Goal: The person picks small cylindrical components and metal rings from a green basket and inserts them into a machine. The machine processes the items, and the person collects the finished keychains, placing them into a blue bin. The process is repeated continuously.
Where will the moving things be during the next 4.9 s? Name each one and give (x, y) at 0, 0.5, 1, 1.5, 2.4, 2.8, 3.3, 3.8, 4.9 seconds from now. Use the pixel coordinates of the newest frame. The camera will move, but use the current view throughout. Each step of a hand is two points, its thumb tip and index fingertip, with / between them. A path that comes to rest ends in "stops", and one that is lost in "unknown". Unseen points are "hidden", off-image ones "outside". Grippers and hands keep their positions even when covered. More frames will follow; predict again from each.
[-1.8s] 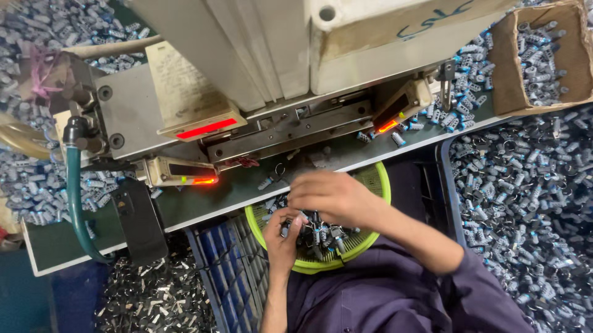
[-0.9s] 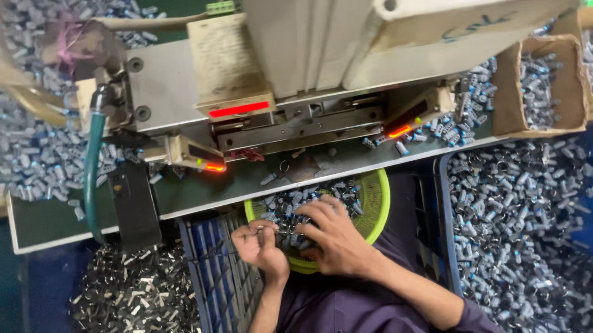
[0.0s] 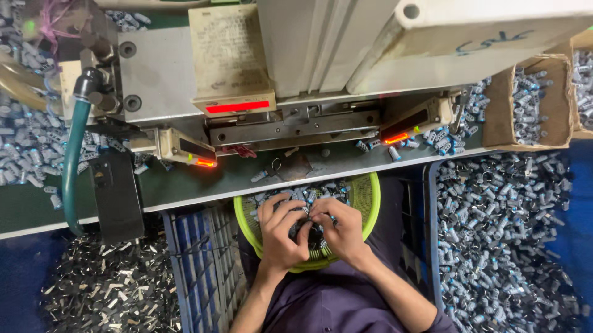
tangled bunch of keychains: (301, 225) (300, 229) (293, 224) (289, 221) (302, 222) (304, 218) (297, 218) (298, 222) (298, 217)
grey and blue keychain: hidden (317, 221) (319, 128) (304, 114) (308, 106) hidden hidden hidden hidden
grey and blue keychain: hidden hidden hidden hidden hidden (334, 199) (313, 103) (314, 107) hidden
right hand: (319, 214)/(315, 212) (327, 216)/(324, 216) (329, 132)/(326, 126) (327, 135)/(311, 127) (325, 218)/(323, 214) (341, 198)/(342, 200) (310, 101)/(307, 101) (318, 221)/(317, 205) (329, 118)/(310, 116)

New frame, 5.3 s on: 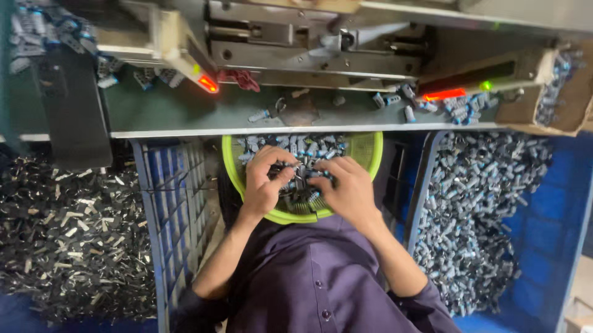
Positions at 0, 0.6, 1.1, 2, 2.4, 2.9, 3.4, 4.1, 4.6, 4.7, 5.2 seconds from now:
grey and blue keychain: (317, 174) (318, 177) (356, 131) (330, 42) hidden hidden hidden hidden hidden hidden hidden
grey and blue keychain: hidden hidden hidden hidden (316, 173) (318, 172) (320, 168) (324, 28) (325, 37) stops
left hand: (294, 169)/(291, 164) (305, 183)/(306, 170) (299, 170)/(295, 168) (282, 161)/(287, 164) (299, 185)/(291, 170) (301, 181)/(305, 170) (305, 180)/(307, 172) (270, 152)/(265, 146) (282, 184)/(301, 175) (288, 188)/(302, 175) (300, 168)/(302, 159)
right hand: (316, 179)/(318, 169) (326, 176)/(322, 176) (350, 129)/(371, 131) (309, 187)/(310, 172) (318, 176)/(315, 166) (319, 174)/(320, 166) (326, 168)/(332, 163) (343, 31)/(342, 29) (348, 32)/(335, 27) (356, 81)/(340, 74) (321, 173)/(317, 170)

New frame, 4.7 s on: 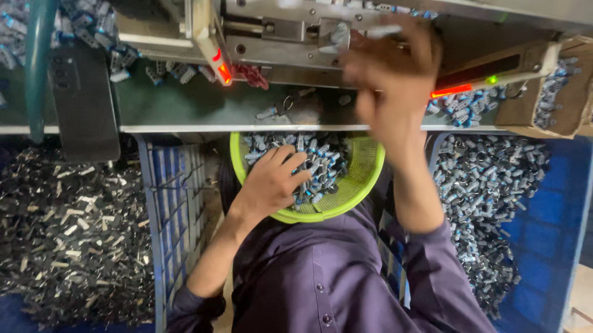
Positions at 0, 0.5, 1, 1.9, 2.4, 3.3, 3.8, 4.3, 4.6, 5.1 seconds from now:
grey and blue keychain: hidden (314, 172) (362, 158) (337, 40) (337, 40) hidden hidden hidden hidden hidden
grey and blue keychain: hidden hidden hidden hidden hidden (341, 184) (383, 110) (338, 34) (338, 35) hidden
left hand: (293, 188)/(307, 175) (305, 168)/(307, 159) (318, 169)/(316, 167) (278, 172)/(288, 157) (324, 185)/(326, 180) (332, 187)/(332, 183) (315, 191)/(316, 193) (281, 153)/(277, 151) (282, 155)/(274, 151) (288, 162)/(284, 160)
right hand: (364, 79)/(349, 72) (325, 173)/(322, 169) (364, 156)/(370, 152) (367, 71)/(348, 57) (345, 198)/(354, 174) (339, 188)/(351, 184) (386, 108)/(409, 104) (345, 23)/(346, 19) (311, 160)/(303, 152) (296, 184)/(293, 171)

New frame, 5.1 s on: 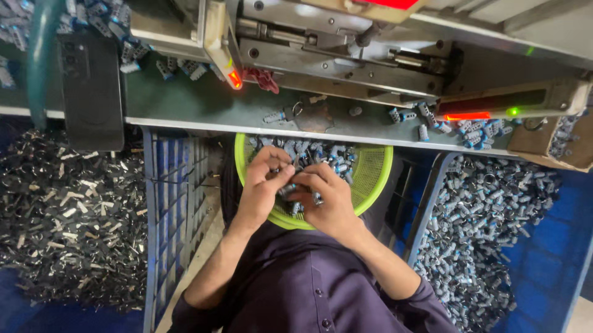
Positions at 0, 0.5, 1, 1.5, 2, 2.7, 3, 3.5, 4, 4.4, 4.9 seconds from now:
tangled bunch of keychains: (284, 176) (297, 181) (297, 185) (296, 190) (309, 183) (310, 185) (294, 177) (298, 176) (301, 174) (304, 173) (312, 179)
grey and blue keychain: hidden (320, 173) (332, 171) (358, 33) (354, 47) hidden hidden hidden hidden hidden hidden
grey and blue keychain: hidden hidden hidden hidden hidden (326, 185) (373, 172) (364, 124) (350, 52) hidden hidden
left hand: (292, 168)/(289, 166) (308, 190)/(301, 169) (308, 187)/(306, 183) (301, 189)/(293, 184) (307, 189)/(313, 183) (313, 184)/(314, 177) (292, 171)/(286, 161) (293, 197)/(312, 187) (304, 182)/(318, 167) (305, 178)/(311, 158) (310, 186)/(318, 167)
right hand: (298, 192)/(297, 179) (316, 180)/(320, 166) (339, 170)/(342, 167) (370, 39)/(369, 33) (376, 84)/(365, 76) (325, 183)/(333, 180) (370, 168)/(389, 173) unknown

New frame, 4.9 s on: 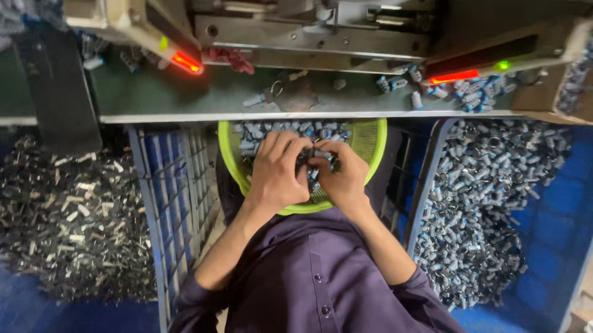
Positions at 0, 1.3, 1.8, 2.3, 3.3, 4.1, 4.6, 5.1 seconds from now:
tangled bunch of keychains: (304, 159) (292, 165) (296, 188) (293, 177) (293, 162) (297, 163) (298, 161) (294, 168)
grey and blue keychain: (322, 154) (327, 16) (327, 16) hidden hidden hidden hidden hidden
grey and blue keychain: hidden hidden hidden (325, 179) (343, 0) (336, 17) hidden hidden
grey and blue keychain: hidden hidden hidden hidden hidden hidden (327, 153) (408, 123)
left hand: (302, 167)/(308, 146) (281, 147)/(283, 155) (274, 173)/(273, 180) (272, 158)/(278, 165) (283, 152)/(277, 144) (290, 159)/(277, 150) (300, 165)/(286, 156) (294, 175)/(285, 162)
right hand: (317, 154)/(323, 146) (358, 49)/(341, 31) (331, 219)/(344, 184) (315, 182)/(315, 170) (358, 21)/(360, 3) (302, 178)/(318, 160) (330, 154)/(340, 149) (400, 125)/(415, 120)

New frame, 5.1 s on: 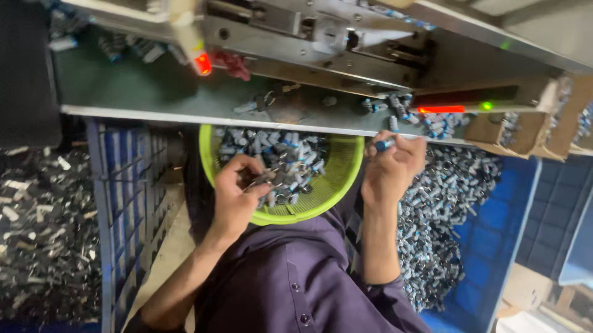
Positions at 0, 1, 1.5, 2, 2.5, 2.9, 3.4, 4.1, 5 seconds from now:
tangled bunch of keychains: (273, 179) (272, 173) (286, 178) (278, 179) (269, 181) (278, 172) (275, 179) (297, 178) (284, 188)
grey and blue keychain: (384, 144) (344, 138) hidden hidden hidden hidden hidden hidden hidden
grey and blue keychain: hidden hidden (301, 175) (308, 178) (359, 43) (332, 28) (333, 29) hidden hidden
grey and blue keychain: hidden hidden hidden hidden hidden hidden hidden (309, 171) (367, 99)
left hand: (273, 185)/(265, 171) (252, 174)/(257, 163) (291, 174)/(296, 160) (298, 182)/(305, 158) (262, 192)/(260, 177) (272, 192)/(265, 177) (281, 183)/(280, 161) (304, 180)/(306, 162) (292, 188)/(286, 176)
right hand: (376, 146)/(390, 143) (335, 142)/(341, 134) (311, 175)/(305, 164) (314, 178)/(324, 175) (373, 60)/(380, 54) (340, 24)/(344, 22) (303, 171)/(301, 159) (314, 171)/(320, 166) (358, 110)/(379, 107)

